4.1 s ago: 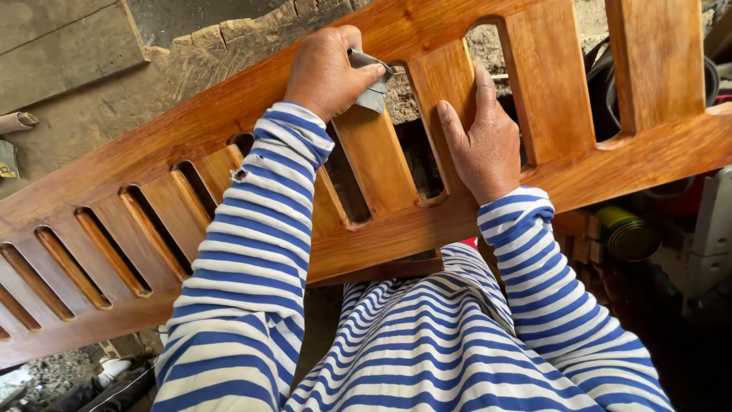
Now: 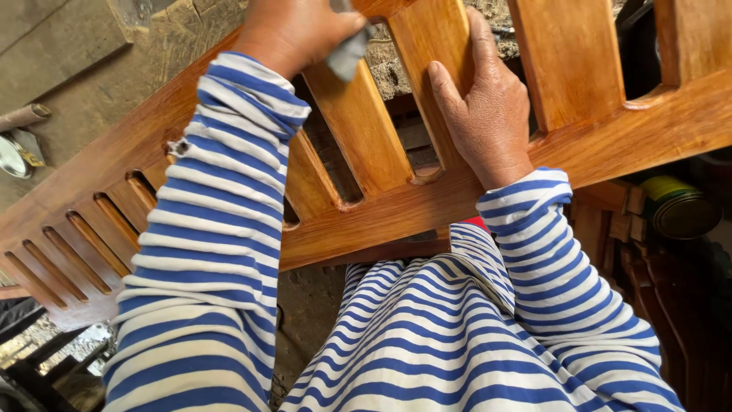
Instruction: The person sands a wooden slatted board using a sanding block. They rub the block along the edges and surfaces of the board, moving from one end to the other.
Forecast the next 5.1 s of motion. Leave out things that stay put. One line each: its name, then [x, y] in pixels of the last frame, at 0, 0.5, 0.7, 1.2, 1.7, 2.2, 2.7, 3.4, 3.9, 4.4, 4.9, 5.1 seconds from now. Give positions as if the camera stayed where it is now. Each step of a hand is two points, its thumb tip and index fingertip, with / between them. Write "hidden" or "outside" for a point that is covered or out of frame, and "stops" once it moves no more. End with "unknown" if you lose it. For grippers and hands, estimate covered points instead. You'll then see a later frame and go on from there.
folded gray sandpaper: [349, 48] [332, 44] [343, 35] [333, 74] [319, 113] [372, 127] [371, 14] [362, 19] [368, 18] outside outside [372, 1]
left hand: [348, 30]/[322, 18] [349, 30]/[322, 19] [361, 19]/outside [344, 53]/[306, 68] [314, 127]/[312, 113] [325, 160]/[325, 153] [257, 183]/[237, 175] [264, 190]/[245, 173] [265, 190]/[245, 172] [269, 193]/[247, 172] [271, 193]/[253, 173] [271, 192]/[255, 173]
right hand: [434, 66]/[472, 11] [430, 67]/[468, 14] [433, 66]/[467, 15] [435, 66]/[473, 12] [372, 130]/[373, 98] [364, 120]/[366, 111] [372, 28]/[380, 17] [364, 33]/[371, 23] [368, 36]/[374, 24] outside [389, 2]/outside [370, 24]/[386, 11]

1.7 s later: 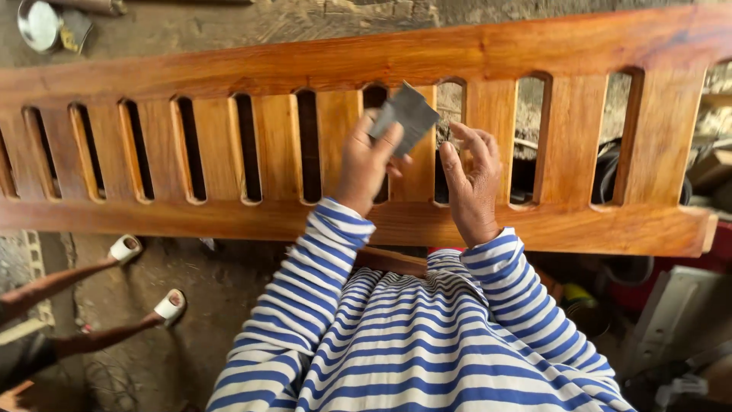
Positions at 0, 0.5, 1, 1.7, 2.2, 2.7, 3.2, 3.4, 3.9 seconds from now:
folded gray sandpaper: [404, 119] [431, 147] [465, 74] [452, 74] [455, 76] outside [482, 64] [470, 67] [454, 68]
left hand: [398, 127]/[395, 117] [389, 155]/[389, 149] [305, 152]/[292, 138] [305, 161]/[298, 139] [307, 161]/[298, 139] [308, 165]/[299, 140] [310, 165]/[304, 143] stops
right hand: [445, 146]/[452, 126] [429, 140]/[432, 134] [461, 83]/[468, 79] [446, 84]/[459, 79] [446, 87]/[459, 82] [525, 17]/[532, 20] [472, 74]/[493, 70] [458, 80]/[478, 78] [443, 82]/[466, 76]

